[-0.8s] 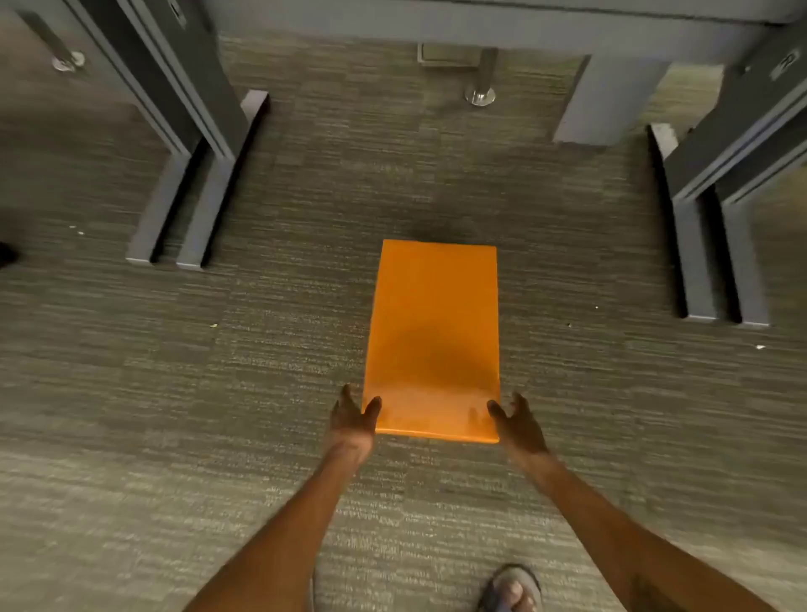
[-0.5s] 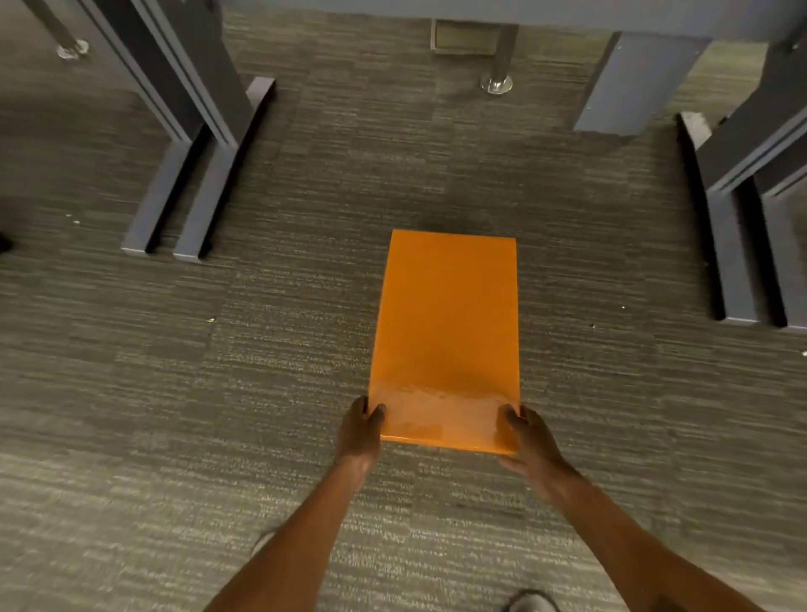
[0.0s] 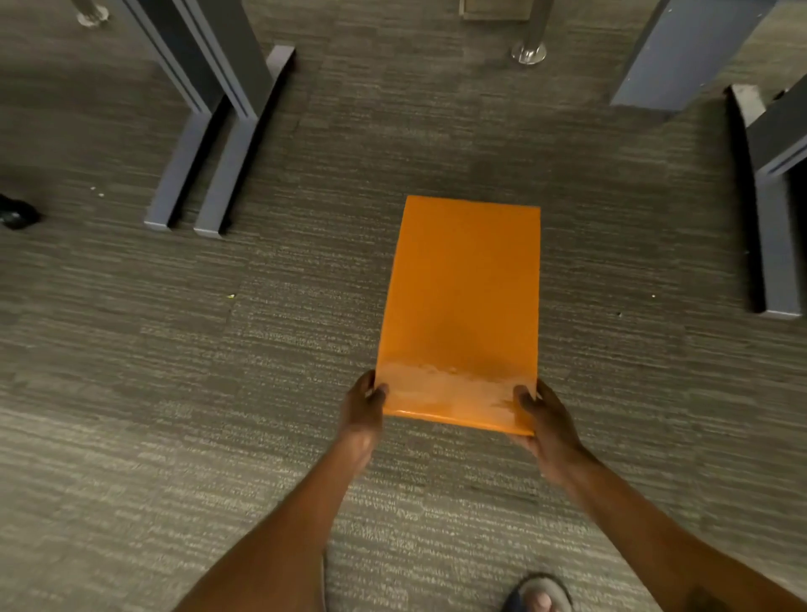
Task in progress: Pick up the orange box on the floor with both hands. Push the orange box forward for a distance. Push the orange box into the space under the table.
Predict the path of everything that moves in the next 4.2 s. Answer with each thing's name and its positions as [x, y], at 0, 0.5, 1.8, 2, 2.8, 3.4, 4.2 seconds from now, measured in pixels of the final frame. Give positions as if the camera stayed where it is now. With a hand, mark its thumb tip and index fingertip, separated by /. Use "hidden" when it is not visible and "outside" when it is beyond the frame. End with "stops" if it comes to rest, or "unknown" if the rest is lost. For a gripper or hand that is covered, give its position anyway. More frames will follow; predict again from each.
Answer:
orange box: [464, 312] [426, 244] [394, 191] stops
left hand: [384, 386]/[387, 372] [344, 302]/[355, 304] [325, 234]/[332, 235] [321, 233]/[325, 236] [322, 248]/[318, 242] [327, 273]/[321, 266] [323, 241]/[327, 248]
right hand: [518, 389]/[518, 373] [472, 310]/[480, 304] [433, 237]/[443, 237] [435, 234]/[447, 236] [428, 254]/[452, 235] [435, 269]/[451, 250] [432, 248]/[438, 249]

